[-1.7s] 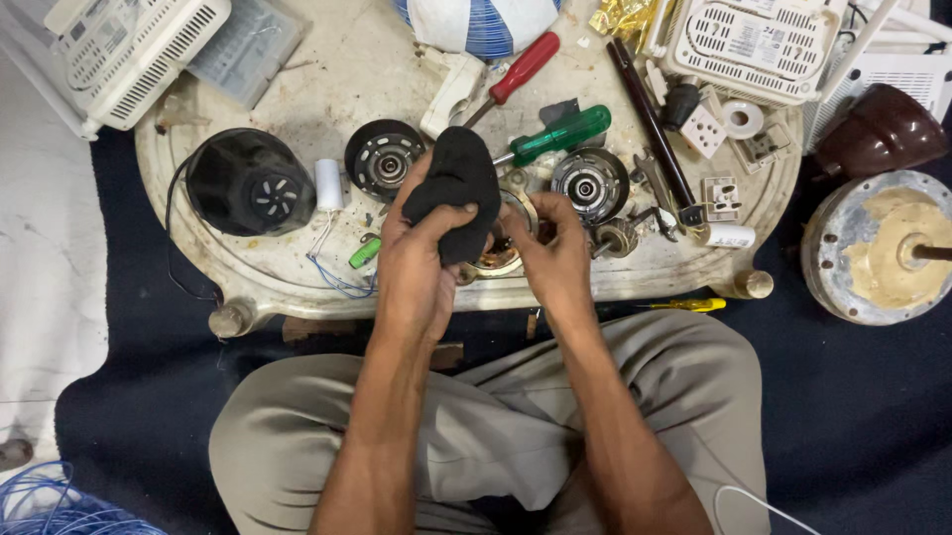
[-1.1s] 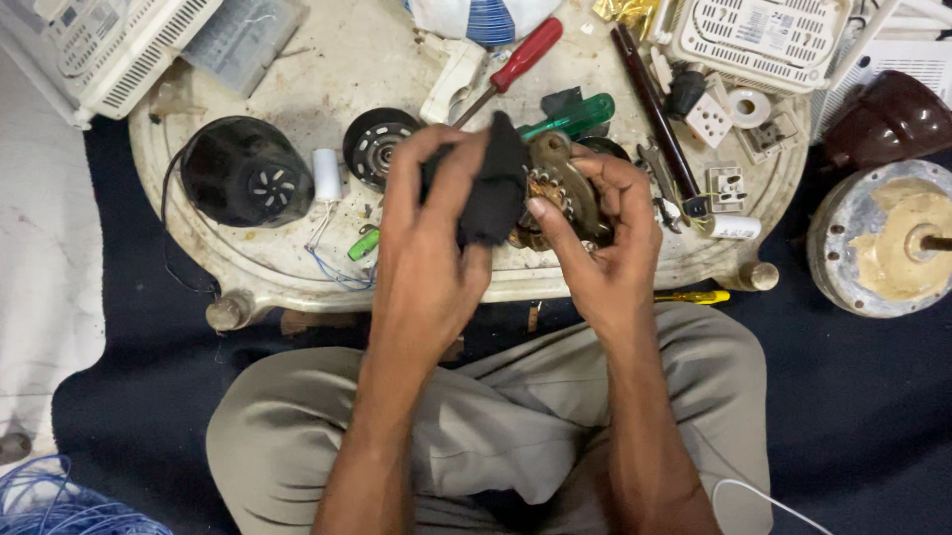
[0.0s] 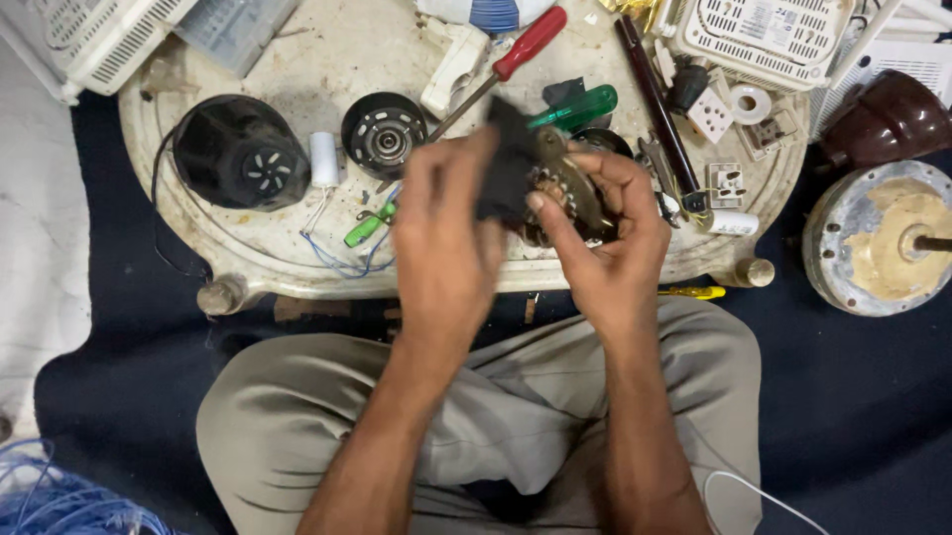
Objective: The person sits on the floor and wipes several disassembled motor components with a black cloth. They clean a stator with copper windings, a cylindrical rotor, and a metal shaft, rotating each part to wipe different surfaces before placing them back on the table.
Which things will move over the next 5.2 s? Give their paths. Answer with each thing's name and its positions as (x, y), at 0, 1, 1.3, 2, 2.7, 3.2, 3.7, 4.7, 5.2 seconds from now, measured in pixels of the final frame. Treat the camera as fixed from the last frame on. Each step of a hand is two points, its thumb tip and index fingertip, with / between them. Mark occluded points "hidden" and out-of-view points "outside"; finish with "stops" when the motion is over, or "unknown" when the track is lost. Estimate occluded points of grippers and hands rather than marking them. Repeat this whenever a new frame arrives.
black cloth: (506, 163) (529, 179) (528, 188) (525, 185) (543, 217) (509, 249) (508, 240) (516, 228) (524, 242)
stator with copper windings: (565, 190) (589, 203) (590, 203) (576, 208) (556, 186) (525, 217) (523, 214) (620, 196) (649, 206)
left hand: (483, 219)/(490, 127) (496, 230)/(536, 166) (481, 251)/(528, 166) (486, 247)/(512, 155) (517, 260)/(521, 198) (520, 245)/(487, 233) (509, 253)/(494, 223) (509, 237)/(509, 213) (512, 254)/(512, 224)
right hand: (543, 208)/(580, 168) (564, 211)/(607, 181) (563, 217)/(605, 178) (595, 205)/(625, 177) (578, 195)/(615, 172) (554, 185)/(540, 177) (542, 190)/(541, 173) (689, 172)/(680, 151) (735, 189)/(712, 159)

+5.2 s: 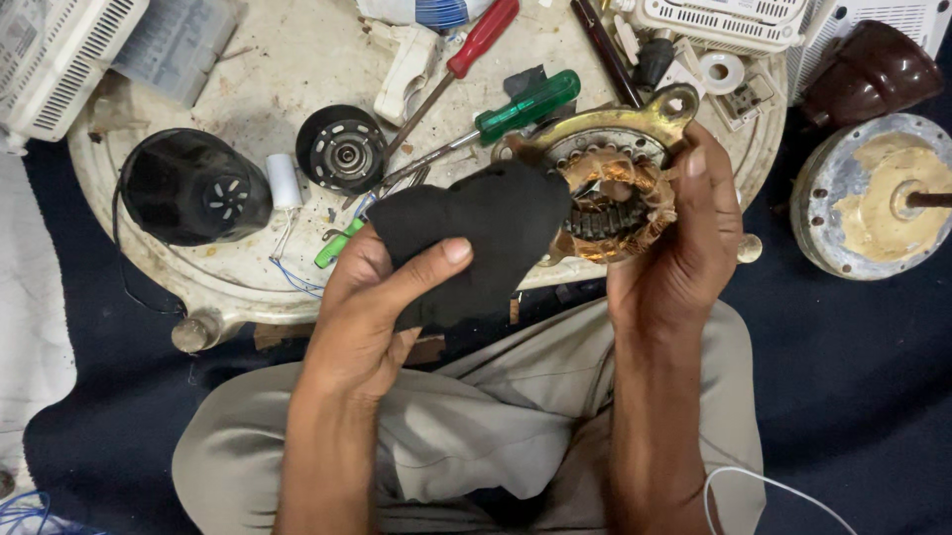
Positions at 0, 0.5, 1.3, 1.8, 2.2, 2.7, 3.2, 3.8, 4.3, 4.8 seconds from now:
black cloth: (473, 238) (477, 249) (452, 259) (454, 260) (455, 239) (516, 273) (517, 274) (463, 215) (462, 222) (478, 214)
stator with copper windings: (610, 186) (611, 194) (607, 204) (605, 200) (587, 186) (518, 193) (515, 213) (554, 190) (531, 185) (508, 194)
left hand: (459, 254)/(460, 218) (471, 275)/(453, 210) (440, 296)/(431, 208) (445, 294)/(433, 213) (460, 298)/(426, 193) (506, 318)/(510, 219) (518, 312)/(516, 244) (495, 259)/(425, 184) (474, 247)/(449, 214) (484, 242)/(460, 196)
right hand: (700, 161)/(675, 127) (707, 165)/(671, 133) (703, 185)/(673, 154) (700, 172)/(667, 145) (672, 167)/(659, 136) (546, 203)/(552, 175) (542, 197)/(540, 173) (589, 160)/(592, 135) (574, 153)/(573, 136) (511, 176)/(521, 158)

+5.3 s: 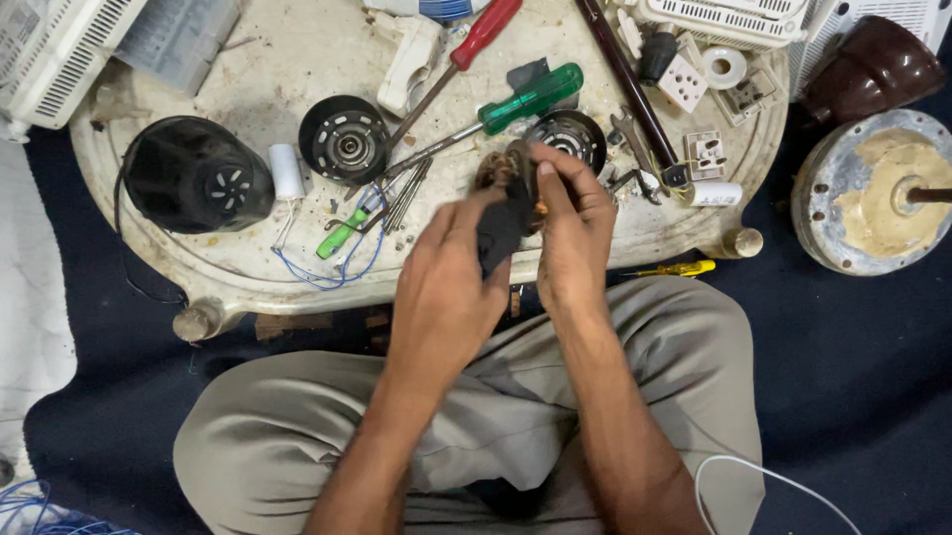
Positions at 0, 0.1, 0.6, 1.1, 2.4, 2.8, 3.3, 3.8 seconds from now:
black cloth: (501, 226) (492, 255) (464, 207) (444, 213) (423, 213) (415, 209) (415, 206) (431, 219)
stator with copper windings: (510, 186) (510, 195) (502, 197) (494, 189) (472, 195) (466, 193) (459, 183) (456, 180)
left hand: (494, 261)/(488, 197) (496, 273)/(484, 215) (478, 221)/(455, 177) (459, 214)/(428, 194) (431, 228)/(398, 195) (429, 221)/(388, 198) (422, 227)/(376, 197) (436, 238)/(398, 217)
right hand: (541, 167)/(532, 151) (546, 176)/(540, 154) (531, 185)/(510, 152) (516, 209)/(528, 170) (470, 262)/(466, 200) (460, 257)/(465, 195) (472, 258)/(448, 188) (472, 238)/(470, 194)

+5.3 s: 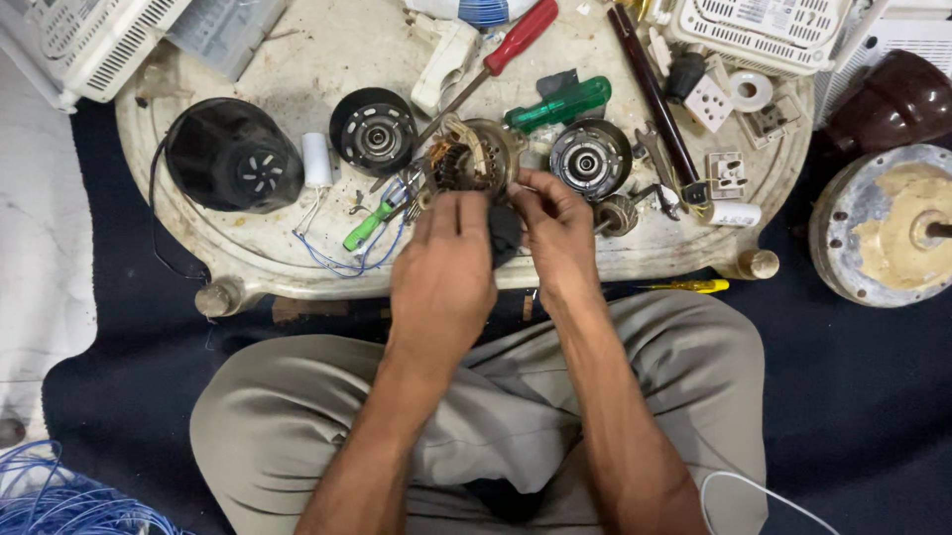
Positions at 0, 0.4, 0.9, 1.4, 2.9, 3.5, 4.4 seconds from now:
black cloth: (503, 233) (503, 240) (468, 196) (507, 228) (455, 192) (461, 214) (468, 177)
stator with copper windings: (467, 166) (472, 170) (492, 177) (480, 165) (496, 182) (487, 191) (512, 198)
left hand: (472, 241)/(476, 202) (475, 251)/(482, 216) (479, 217)/(460, 157) (476, 239)/(498, 179) (466, 228)/(449, 150) (424, 213)/(447, 160) (487, 205)/(471, 143)
right hand: (513, 188)/(507, 179) (509, 181)/(505, 167) (513, 190)/(519, 165) (510, 232)/(515, 161) (480, 230)/(519, 156) (498, 231)/(500, 179) (529, 184)/(527, 150)

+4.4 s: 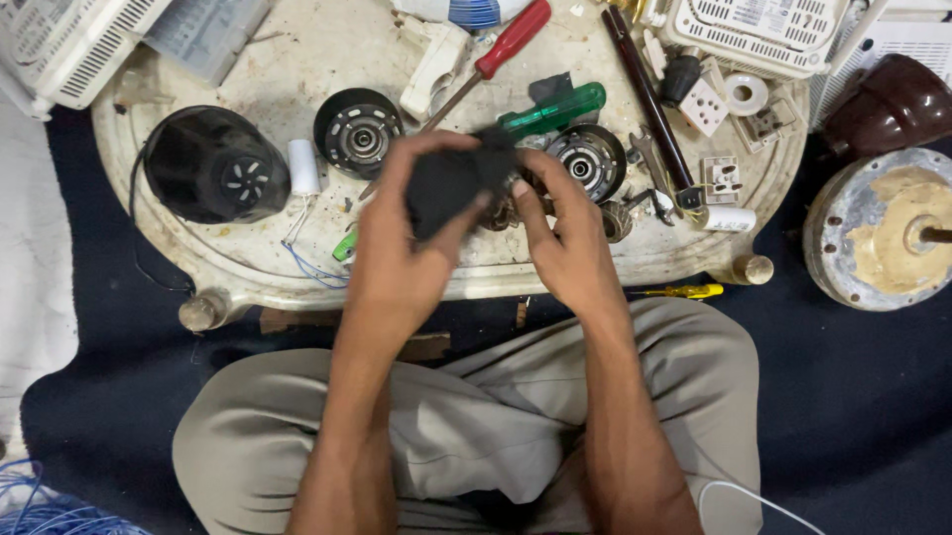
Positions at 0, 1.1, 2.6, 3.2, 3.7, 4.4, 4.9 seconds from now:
black cloth: (457, 181) (468, 186) (521, 225) (418, 211) (422, 196) (495, 172) (435, 159)
stator with copper windings: (503, 201) (502, 189) (523, 152) (507, 162) (471, 153) stops
left hand: (477, 210)/(459, 146) (457, 230)/(453, 143) (486, 231)/(512, 165) (437, 199)/(410, 180) (438, 189)/(417, 168) (497, 192)/(478, 134) (452, 162)/(410, 135)
right hand: (520, 186)/(519, 150) (515, 196)/(503, 146) (538, 170)/(548, 129) (527, 176)/(521, 171) (562, 155)/(500, 166) (520, 196)/(510, 160) (535, 195)/(529, 193)

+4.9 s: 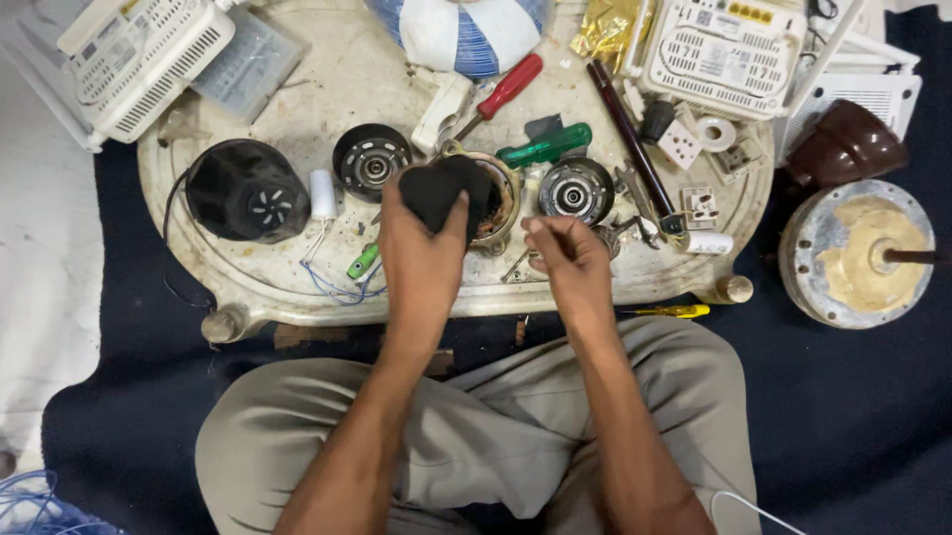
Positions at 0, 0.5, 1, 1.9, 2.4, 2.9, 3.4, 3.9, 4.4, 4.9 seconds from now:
black cloth: (446, 195) (461, 201) (514, 225) (510, 229) (508, 231) (487, 215) (502, 235) (487, 244) (521, 239) (547, 265)
black motor end cover with bearing: (576, 193) (576, 193) (576, 193) (576, 193) (579, 201) (593, 185) (584, 220) (565, 229) (573, 228) (537, 218)
left hand: (462, 197)/(425, 174) (478, 208)/(432, 178) (542, 249)/(516, 196) (536, 249)/(496, 207) (526, 253)/(496, 206) (501, 249)/(477, 183) (514, 264)/(484, 179) (502, 234)/(497, 202) (539, 251)/(547, 232) (574, 328)/(543, 250)
right hand: (536, 227)/(530, 225) (521, 233)/(514, 228) (536, 232)/(539, 192) (562, 239)/(657, 186) (553, 234)/(621, 179) (535, 232)/(628, 163) (525, 291)/(600, 163) (547, 291)/(553, 168) (583, 252)/(542, 218) (588, 199)/(544, 227)

